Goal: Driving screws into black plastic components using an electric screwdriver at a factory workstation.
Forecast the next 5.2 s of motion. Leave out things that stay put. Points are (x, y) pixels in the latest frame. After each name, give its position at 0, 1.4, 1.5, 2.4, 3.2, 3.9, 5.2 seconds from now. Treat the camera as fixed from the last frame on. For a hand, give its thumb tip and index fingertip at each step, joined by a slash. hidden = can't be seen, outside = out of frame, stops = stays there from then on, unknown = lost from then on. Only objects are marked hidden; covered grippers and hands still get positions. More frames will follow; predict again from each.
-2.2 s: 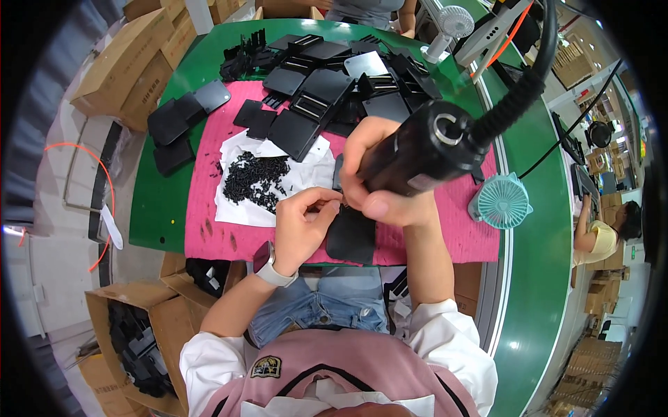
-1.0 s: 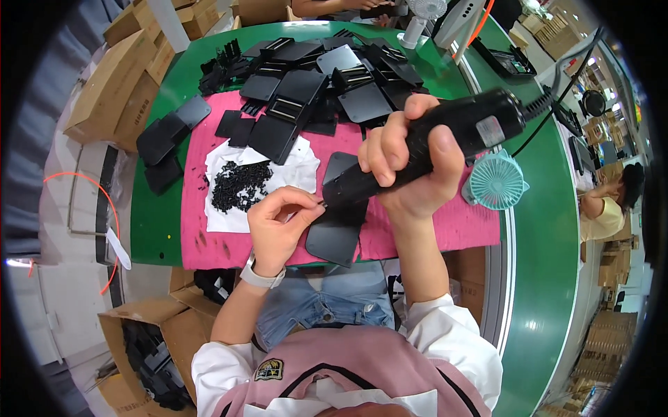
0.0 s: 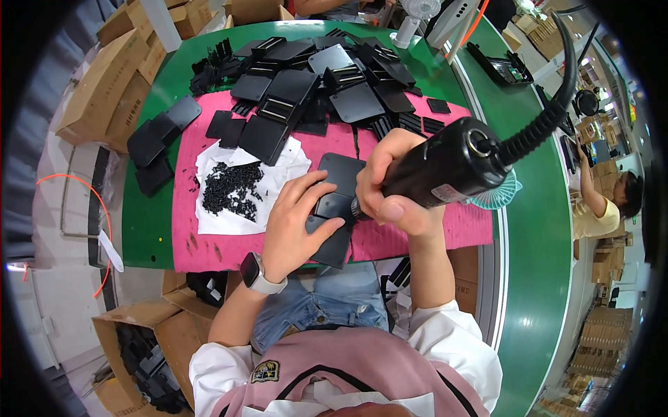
black electric screwdriver: (433, 169) (434, 165) (435, 164) (426, 148) (442, 154) stops
black plastic folding stand: (335, 208) (137, 337) (143, 343) hidden hidden hidden hidden
black plastic folding stand: (277, 113) (277, 113) (277, 113) (280, 114) (277, 117) (302, 142) (322, 173)
left hand: (338, 222)/(332, 189) (129, 332)/(134, 339) (138, 350)/(140, 356) (258, 113)/(239, 105) (268, 99)/(272, 92) (296, 125)/(297, 120) (330, 159)/(334, 139)
right hand: (378, 206)/(382, 168) (425, 141)/(426, 121) (427, 140)/(428, 119) (413, 149)/(451, 129) (392, 136)/(401, 109) (395, 146)/(397, 135) (353, 149)/(358, 125)

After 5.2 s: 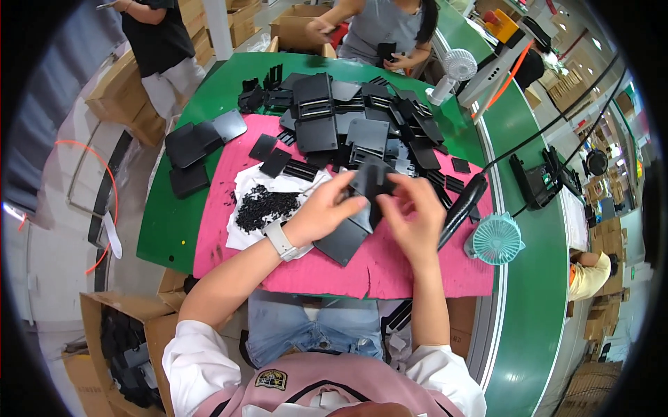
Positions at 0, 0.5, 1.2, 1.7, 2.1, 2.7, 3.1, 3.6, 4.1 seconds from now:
black electric screwdriver: (457, 214) (452, 215) (449, 212) (432, 202) (460, 193) (451, 223) (446, 216) (432, 202) (407, 176)
black plastic folding stand: (355, 214) (353, 230) (353, 231) (353, 231) (353, 231) (353, 231) (353, 231) (348, 233) (350, 238)
small black plastic cover plate: (376, 182) (356, 229) (358, 234) stops
left hand: (364, 203)/(368, 184) (350, 216)/(342, 202) (271, 190)/(265, 189) (268, 184)/(266, 182) (323, 197)/(328, 205) (341, 215)/(346, 217) (338, 205)/(344, 209) (340, 218)/(337, 214) (341, 221)/(337, 216)
right hand: (385, 197)/(394, 177) (442, 207)/(468, 190) (448, 195)/(481, 187) (421, 189)/(438, 185) (473, 185)/(445, 148) (512, 252)/(486, 195) (500, 231)/(472, 183) (421, 214)/(409, 173) (356, 194)/(368, 170)

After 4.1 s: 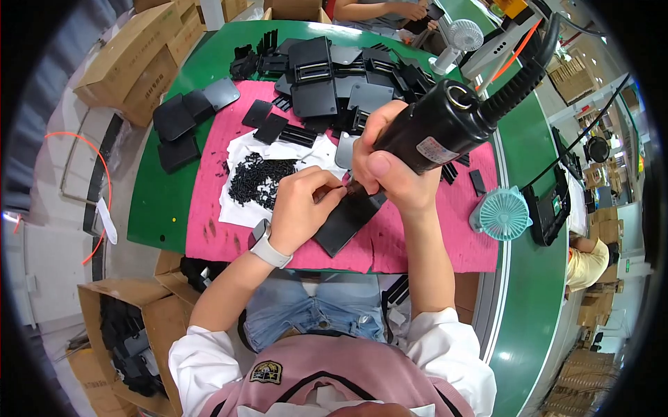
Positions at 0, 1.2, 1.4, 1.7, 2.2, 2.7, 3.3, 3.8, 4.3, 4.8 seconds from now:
black electric screwdriver: (420, 138) (458, 167) (460, 168) (460, 168) (452, 168) (467, 206) (453, 218) (450, 225) (450, 191) (436, 178)
left hand: (342, 190)/(337, 185) (339, 181)/(340, 175) (338, 188)/(340, 185) (333, 180)/(336, 173) (339, 196)/(342, 186) (365, 229)/(364, 184) (363, 229)/(357, 182) (362, 228)/(358, 182) (361, 236)/(362, 190) (119, 334)/(121, 340)
right hand: (364, 155)/(374, 131) (519, 175)/(483, 135) (520, 175)/(487, 135) (520, 173)/(487, 132) (514, 171)/(478, 131) (482, 223)/(465, 171) (417, 242)/(420, 196) (384, 242)/(400, 197) (451, 174)/(457, 158) (437, 160)/(451, 145)

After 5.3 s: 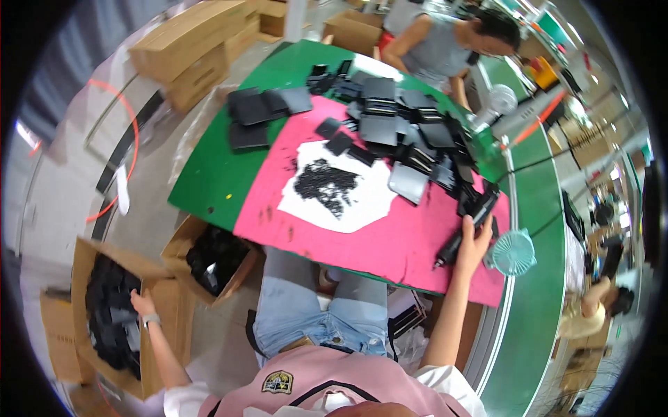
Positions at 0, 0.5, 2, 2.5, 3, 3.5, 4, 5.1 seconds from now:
black electric screwdriver: (468, 224) (481, 229) (481, 229) (481, 229) (481, 229) (481, 229) (473, 233) (453, 208)
black plastic folding stand: (419, 164) (417, 166) (392, 183) (392, 190) (400, 199) (402, 217) (405, 227) (405, 227)
small black plastic cover plate: hidden hidden (421, 195) (439, 185) (410, 197) (404, 213) (412, 225) (412, 225)
left hand: (146, 289)/(135, 288) (298, 146)/(299, 140) (392, 164)/(396, 157) (395, 175)/(399, 169) (402, 177)/(406, 173) (370, 175)/(360, 174) (327, 170)/(323, 168) (340, 159)/(338, 159)
right hand: (468, 217)/(489, 211) (403, 188)/(435, 156) (421, 201)/(428, 192) (433, 196)/(442, 185) (408, 213)/(418, 198) (409, 230)/(417, 216) (475, 222)/(494, 211) (449, 197)/(446, 196)

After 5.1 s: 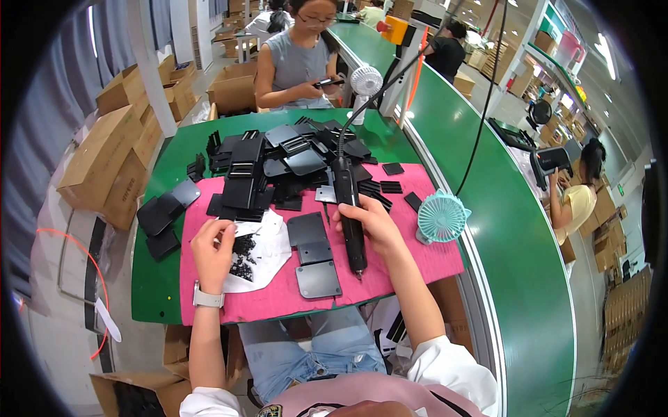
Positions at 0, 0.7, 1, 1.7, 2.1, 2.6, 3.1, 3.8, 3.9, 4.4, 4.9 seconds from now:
black electric screwdriver: (350, 214) (374, 216) (369, 212) (380, 200) (374, 199) (361, 190) (362, 189) (372, 215) (370, 215) (364, 209) (347, 195)
left hand: (232, 227)/(231, 228) (289, 255)/(293, 249) (293, 255)/(296, 249) (300, 256)/(301, 252) (305, 259)/(305, 254) (308, 261)/(307, 256) (307, 260)/(307, 256) (302, 256)/(302, 254) (300, 257)/(301, 252) (301, 261)/(301, 255) (304, 254)/(295, 237)
right hand: (341, 206)/(341, 206) (434, 201)/(388, 177) (410, 189)/(371, 173) (400, 195)/(369, 179) (364, 210)/(357, 186) (340, 205)/(341, 191) (342, 210)/(340, 195) (427, 214)/(384, 189) (425, 214)/(383, 189) (405, 189)/(368, 179) (352, 194)/(332, 184)

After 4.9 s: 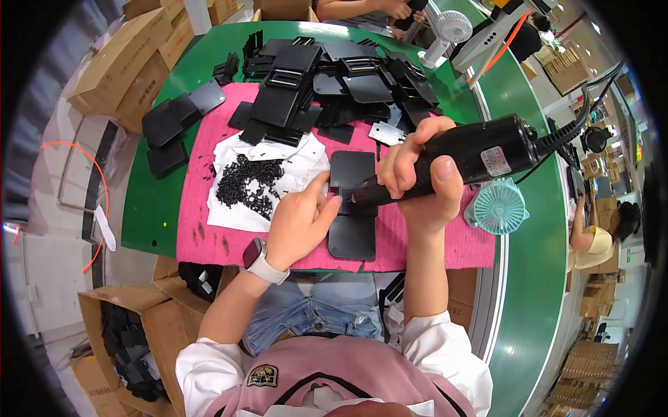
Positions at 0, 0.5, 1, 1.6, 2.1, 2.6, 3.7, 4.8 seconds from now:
black electric screwdriver: (447, 164) (420, 147) (409, 160) (426, 162) (436, 175) (432, 165) (447, 165) (438, 168)
black plastic folding stand: (353, 205) (351, 208) (351, 208) (253, 231) hidden hidden hidden hidden
black plastic folding stand: (284, 82) (284, 82) (284, 82) (284, 82) (284, 82) (284, 82) (312, 153) (351, 207)
small black plastic cover plate: hidden hidden hidden hidden hidden hidden (374, 143) (355, 204)
left hand: (338, 202)/(331, 177) (340, 205)/(330, 190) (343, 201)/(335, 185) (238, 243)/(223, 212) (142, 333)/(147, 333) (103, 232)/(100, 226) (302, 137)/(297, 126) (251, 175)/(245, 168)
right hand: (447, 162)/(415, 134) (368, 170)/(375, 146) (341, 185)/(358, 148) (418, 153)/(425, 140) (431, 156)/(438, 149) (420, 162)/(448, 146) (384, 167)/(389, 146) (429, 178)/(437, 166)

